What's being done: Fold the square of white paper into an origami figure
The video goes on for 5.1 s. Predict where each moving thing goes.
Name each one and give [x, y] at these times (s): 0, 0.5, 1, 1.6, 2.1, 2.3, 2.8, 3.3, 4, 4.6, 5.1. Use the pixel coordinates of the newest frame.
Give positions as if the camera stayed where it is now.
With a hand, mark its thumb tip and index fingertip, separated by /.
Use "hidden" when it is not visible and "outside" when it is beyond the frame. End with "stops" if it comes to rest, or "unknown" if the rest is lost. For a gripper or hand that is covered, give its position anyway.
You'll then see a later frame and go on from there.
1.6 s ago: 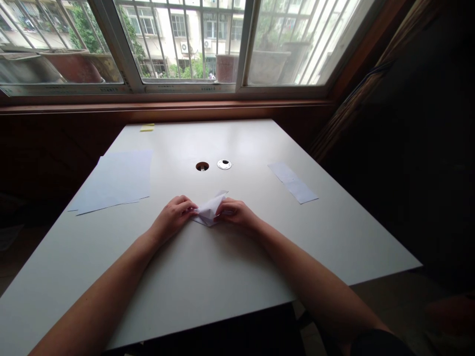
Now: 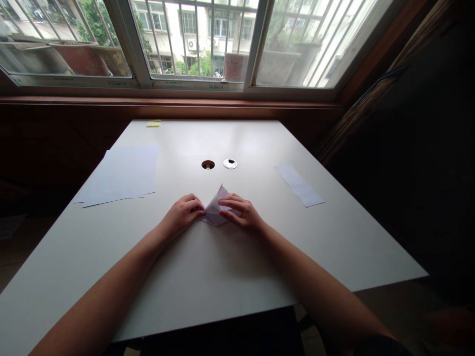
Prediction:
folded white origami paper: [216, 207] [213, 202] [216, 206] [213, 206] [212, 209] [212, 207] [220, 206] [216, 204] [213, 203] [205, 211] [215, 204]
left hand: [204, 211]/[204, 212] [206, 215]/[208, 208] [207, 214]/[211, 196] [199, 210]/[205, 198] [202, 219]/[208, 200] [210, 225]/[213, 195] [214, 226]/[232, 213] [205, 207]/[205, 211] unknown
right hand: [221, 214]/[217, 207] [217, 219]/[207, 207] [226, 210]/[221, 199] [224, 217]/[221, 216] [220, 215]/[216, 217] [220, 213]/[219, 216] [221, 212]/[221, 214] [223, 212]/[222, 210] [223, 211]/[220, 203] [221, 214]/[216, 207] [221, 215]/[220, 190]

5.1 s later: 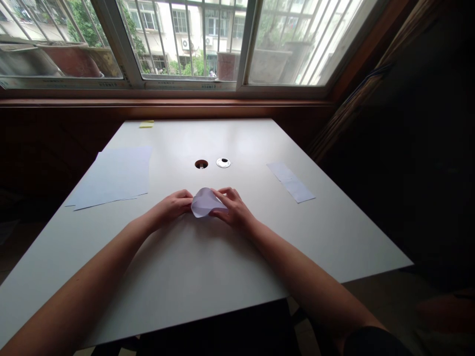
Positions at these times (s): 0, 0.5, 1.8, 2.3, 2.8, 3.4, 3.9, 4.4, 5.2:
folded white origami paper: [206, 203] [206, 204] [205, 207] [206, 208] [204, 202] [208, 206] [215, 210] [216, 215] [219, 217]
left hand: [194, 208]/[197, 209] [196, 208]/[202, 201] [196, 213]/[205, 195] [197, 215]/[212, 196] [197, 210]/[202, 187] [200, 215]/[206, 192] [204, 216]/[212, 187] [201, 213]/[208, 207] [205, 215]/[214, 210]
right hand: [212, 213]/[210, 189] [212, 214]/[210, 204] [212, 215]/[210, 199] [212, 215]/[211, 198] [214, 211]/[211, 194] [215, 205]/[214, 198] [219, 204]/[217, 202] [222, 205]/[224, 209] [220, 207]/[217, 205]

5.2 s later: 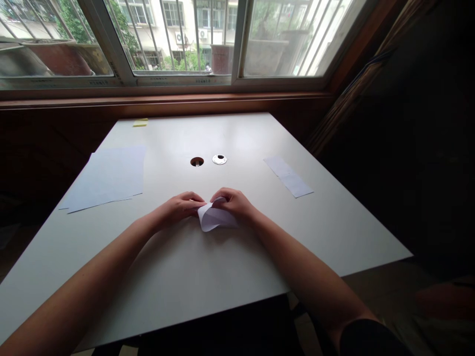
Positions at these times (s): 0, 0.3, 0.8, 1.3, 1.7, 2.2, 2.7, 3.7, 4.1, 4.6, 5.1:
folded white origami paper: [214, 216] [217, 219] [214, 215] [212, 215] [208, 218] [207, 217] [207, 219] [217, 212] [217, 220] [212, 207] [212, 203]
left hand: [200, 214]/[209, 208] [200, 210]/[205, 209] [202, 220]/[206, 203] [207, 218]/[209, 200] [200, 214]/[207, 209] [197, 206]/[199, 209] [198, 208]/[198, 212] [200, 228]/[204, 207] [205, 232]/[209, 206] [202, 221]/[201, 200] [202, 218]/[203, 200]
right hand: [214, 205]/[212, 203] [214, 208]/[215, 207] [223, 203]/[220, 204] [219, 207]/[212, 205] [212, 212]/[208, 211] [212, 206]/[214, 207] [212, 206]/[214, 208] [221, 199]/[215, 196] [213, 204]/[214, 196] [222, 188]/[221, 204] [214, 198]/[213, 202]

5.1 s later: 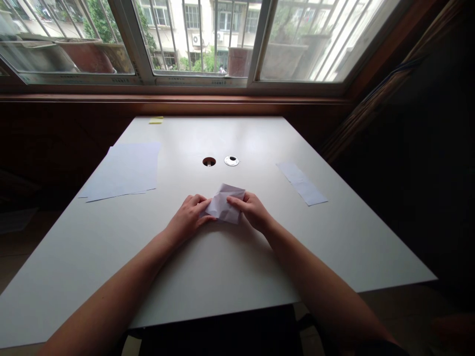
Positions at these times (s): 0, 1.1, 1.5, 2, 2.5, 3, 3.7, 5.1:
folded white origami paper: [226, 204] [225, 202] [220, 203] [217, 201] [219, 207] [216, 205] [218, 204] [214, 207]
left hand: [215, 218]/[216, 200] [212, 214]/[217, 203] [208, 211]/[212, 210] [207, 211]/[209, 211] [205, 209]/[207, 209] [205, 209]/[209, 209] [206, 209]/[209, 211] [200, 205]/[205, 201]
right hand: [229, 199]/[227, 203] [227, 201]/[222, 204] [224, 217]/[218, 212] [223, 218]/[212, 200] [223, 213]/[215, 207] [226, 215]/[217, 191] [227, 210]/[217, 193] [223, 210]/[224, 209]

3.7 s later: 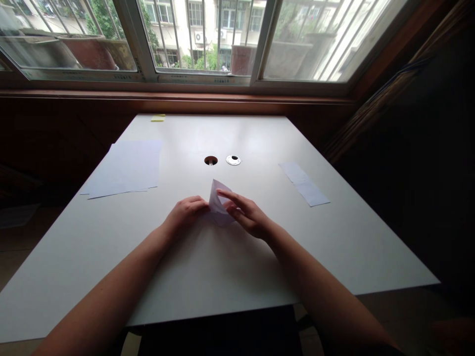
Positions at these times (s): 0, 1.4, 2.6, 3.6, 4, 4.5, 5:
folded white origami paper: [220, 204] [216, 206] [216, 204] [220, 196] [218, 195] [218, 193] [216, 192]
left hand: [208, 208]/[211, 211] [202, 204]/[206, 200] [215, 220]/[214, 194] [213, 205]/[211, 204] [210, 198]/[211, 199] stops
right hand: [229, 210]/[219, 192] [225, 210]/[226, 209] [220, 219]/[220, 214] [228, 210]/[226, 209] [231, 211]/[226, 206] [228, 206]/[229, 188] [221, 212]/[220, 203]

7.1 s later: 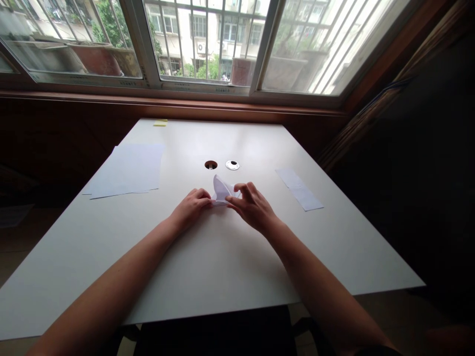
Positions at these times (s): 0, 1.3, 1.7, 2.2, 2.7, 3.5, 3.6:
folded white origami paper: [222, 192] [223, 192] [224, 192] [224, 189] [227, 195] [225, 205] [225, 205]
left hand: [212, 204]/[215, 206] [213, 204]/[216, 202] [213, 205]/[224, 195] [214, 208]/[223, 200] [208, 208]/[217, 205] [206, 212]/[210, 213] [205, 211]/[210, 213]
right hand: [231, 204]/[228, 201] [228, 198]/[234, 201] [232, 196]/[234, 200] [234, 194]/[228, 183] [228, 183]/[219, 169] [223, 197]/[230, 196] [225, 198]/[231, 195]

